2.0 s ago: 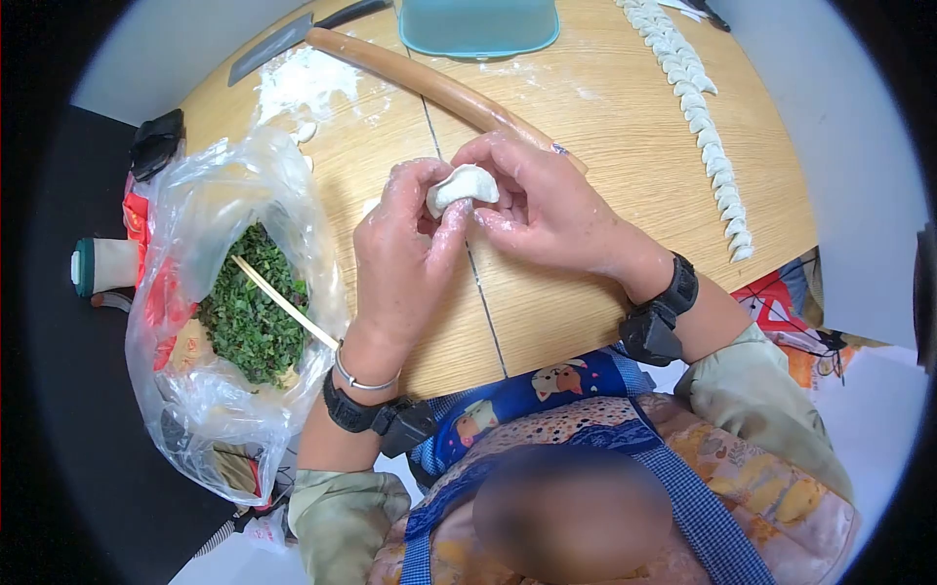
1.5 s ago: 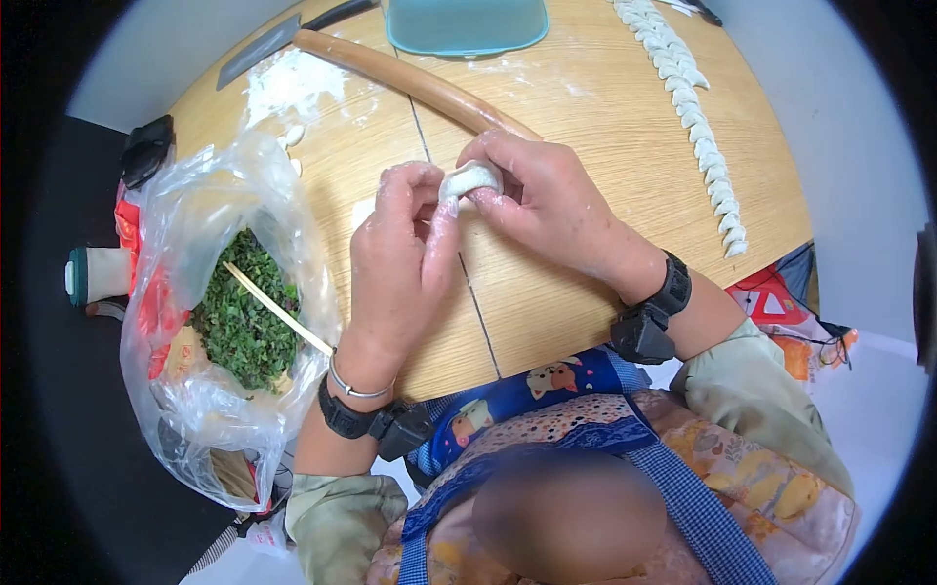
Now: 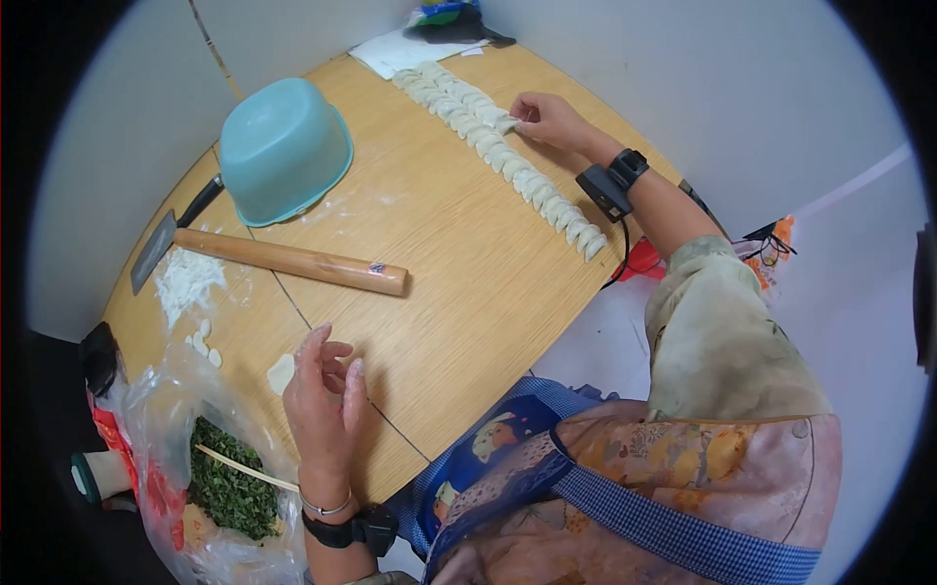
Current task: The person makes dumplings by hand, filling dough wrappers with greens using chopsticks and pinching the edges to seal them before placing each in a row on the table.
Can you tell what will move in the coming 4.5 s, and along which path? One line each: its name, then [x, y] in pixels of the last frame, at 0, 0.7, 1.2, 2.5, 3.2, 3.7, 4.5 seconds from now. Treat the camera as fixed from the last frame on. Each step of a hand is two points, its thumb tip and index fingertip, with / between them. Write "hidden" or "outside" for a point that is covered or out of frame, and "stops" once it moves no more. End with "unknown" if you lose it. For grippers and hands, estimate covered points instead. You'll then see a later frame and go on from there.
left hand: [350, 365]/[328, 327] [349, 365]/[329, 327] [362, 370]/[359, 360] [395, 434]/[388, 429] [397, 438]/[385, 440] [386, 450]/[376, 448] [330, 454]/[308, 441]
right hand: [513, 126]/[514, 120] [537, 117]/[538, 103] [381, 347]/[379, 340] [310, 378]/[299, 348] [303, 355]/[296, 332] [295, 362]/[280, 351] [271, 398]/[256, 385]

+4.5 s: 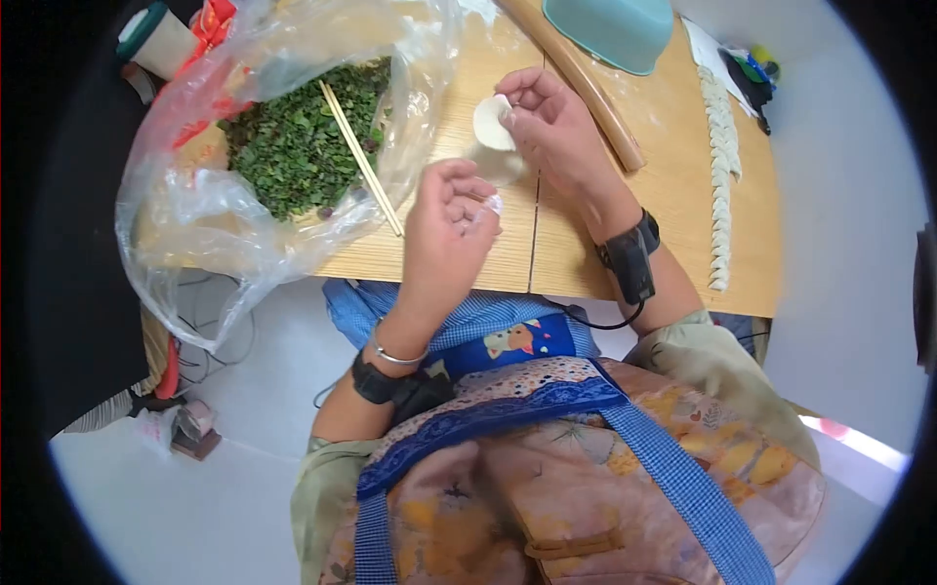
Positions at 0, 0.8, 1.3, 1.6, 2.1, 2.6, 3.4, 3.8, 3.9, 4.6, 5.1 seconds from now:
round dough wrapper / dumpling: [495, 123] [436, 173] [275, 186] [315, 205] [312, 204] [306, 215] [359, 218] [364, 219] [357, 216] [335, 211] [332, 212]
pair of wooden chopsticks: [362, 156] [362, 156] [362, 156] [362, 140] [410, 20] [403, 98] [437, 67] [419, 86] [416, 79] [398, 103] [441, 59]
left hand: [491, 203]/[480, 175] [439, 182]/[438, 171] [267, 198]/[278, 165] [302, 218]/[312, 187] [298, 219]/[309, 188] [307, 208]/[311, 193] [342, 213]/[367, 195] [349, 216]/[372, 198] [344, 215]/[367, 197] [299, 207]/[338, 188] [317, 209]/[336, 188]
right hand: [504, 116]/[498, 95] [467, 172]/[462, 163] [401, 226]/[388, 217] [379, 208]/[370, 200] outside/[352, 17] [357, 81]/[356, 97] [393, 33]/[391, 56] [378, 52]/[376, 77] [375, 62]/[375, 80] [362, 75]/[353, 107] [412, 6]/[407, 38]

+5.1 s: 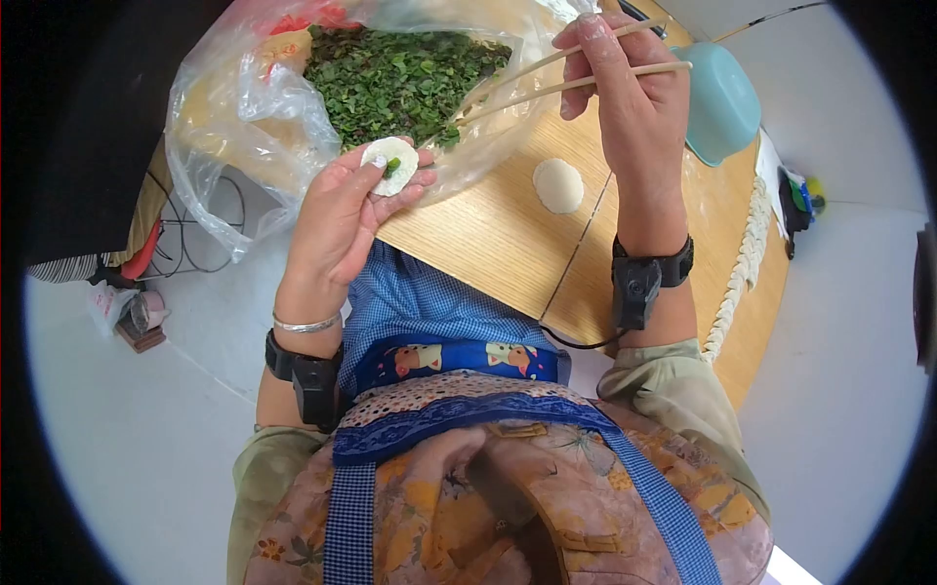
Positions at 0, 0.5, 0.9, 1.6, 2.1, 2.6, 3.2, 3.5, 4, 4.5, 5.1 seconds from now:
pair of wooden chopsticks: [565, 75] [533, 85] [551, 79] [540, 92] [533, 88] [567, 71] [561, 74] [558, 76] [511, 94] [516, 92] [525, 91]
right hand: [593, 20]/[567, 43] [533, 43]/[516, 63] [585, 29]/[552, 50] [559, 50]/[528, 55] [530, 49]/[514, 62] [569, 36]/[556, 45] unknown

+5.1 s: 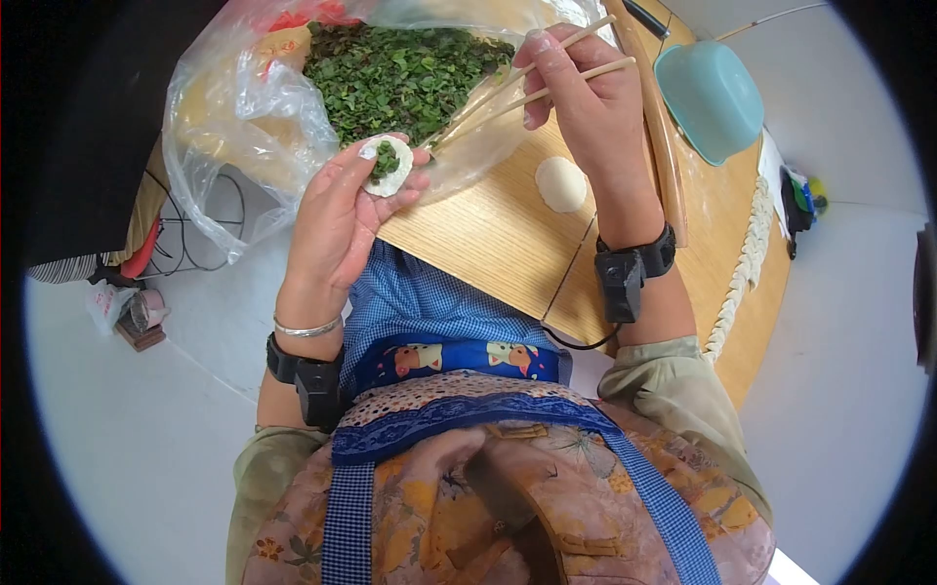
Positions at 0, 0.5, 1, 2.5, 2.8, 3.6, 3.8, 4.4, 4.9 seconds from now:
round dough wrapper / dumpling: [387, 164] [388, 164] [385, 164] [543, 220] [543, 228] [547, 218] [534, 220] [531, 223] [526, 230]
pair of wooden chopsticks: [529, 89] [531, 86] [469, 109] [496, 130] stops
left hand: [367, 147]/[401, 142] [364, 149]/[403, 143] [360, 148]/[401, 142] [539, 212]/[556, 203] [538, 212]/[560, 206] [540, 215]/[546, 200] [531, 215]/[538, 201] [532, 218]/[541, 207] [527, 222]/[530, 206]
right hand: [538, 39]/[519, 61] [586, 29]/[545, 40] [467, 119]/[455, 102] [560, 235]/[573, 228] [558, 234]/[572, 232] [567, 237]/[585, 220] [544, 254]/[563, 234] [544, 249]/[557, 240] [534, 261]/[564, 252]

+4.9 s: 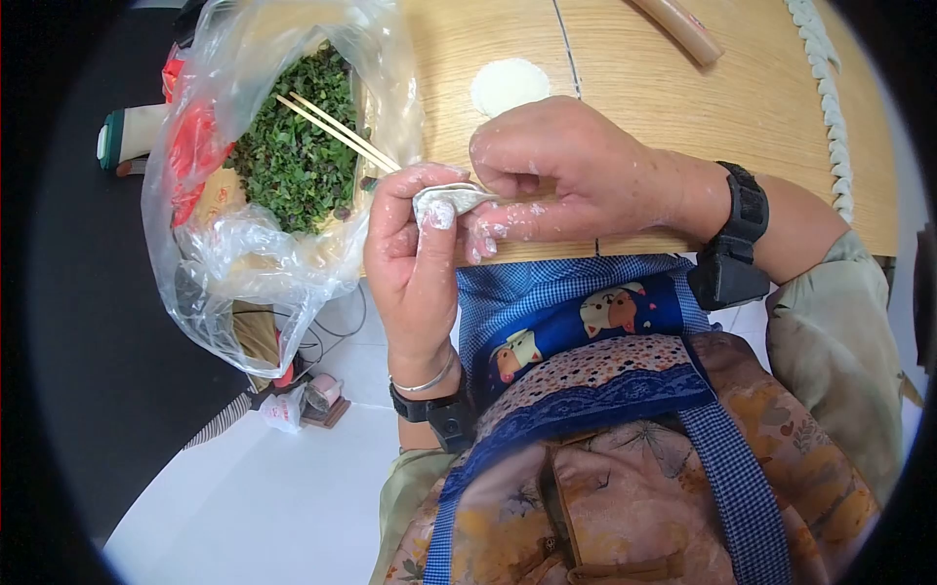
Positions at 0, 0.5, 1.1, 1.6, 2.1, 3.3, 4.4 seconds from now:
round dough wrapper / dumpling: [452, 200] [450, 203] [457, 203] [458, 209] [470, 212] [481, 212] [499, 219]
left hand: [438, 197]/[443, 169] [449, 204]/[449, 176] [462, 212]/[453, 183] [475, 219]/[462, 185] [482, 222]/[468, 184] [489, 220]/[489, 188] [510, 242]/[515, 201]
right hand: [489, 225]/[529, 184] [492, 218]/[515, 193] [489, 213]/[508, 185] [492, 223]/[507, 199] [496, 232]/[534, 201] [495, 224]/[476, 205] [500, 251]/[547, 196]

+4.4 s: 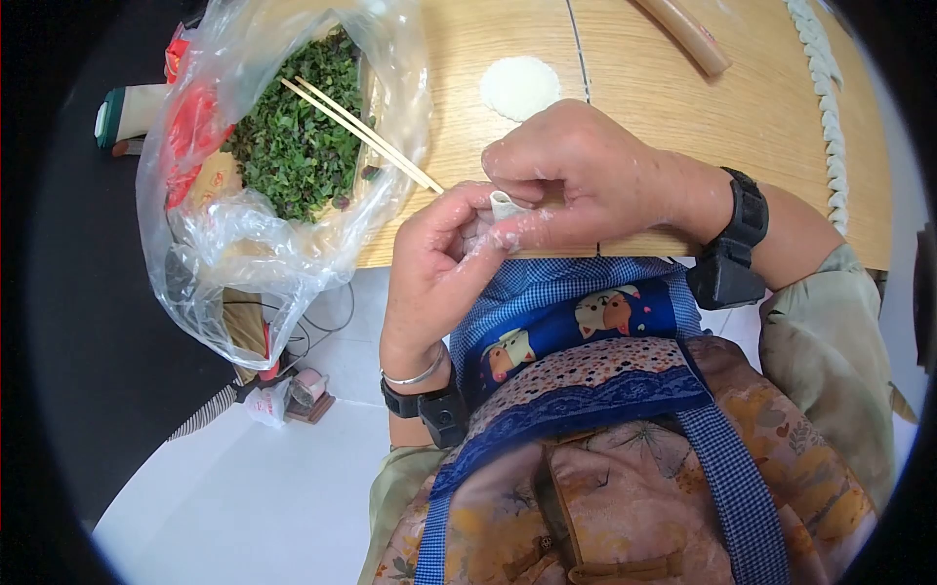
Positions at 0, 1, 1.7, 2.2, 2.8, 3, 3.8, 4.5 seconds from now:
round dough wrapper / dumpling: [507, 214] [514, 222] [508, 216] [503, 212] [479, 195] [479, 194] [467, 182] [458, 171]
left hand: [516, 237]/[523, 196] [509, 228]/[514, 191] [498, 209]/[511, 187] [493, 205]/[503, 182] [473, 196]/[474, 178] [475, 195]/[473, 173] [460, 185]/[470, 166] [472, 189]/[437, 148]
right hand: [506, 245]/[556, 193] [493, 186]/[519, 185] [490, 189]/[498, 176] [488, 188]/[510, 180] [494, 184]/[507, 180] [491, 182]/[507, 179] [494, 173]/[512, 171] [492, 162]/[504, 158]

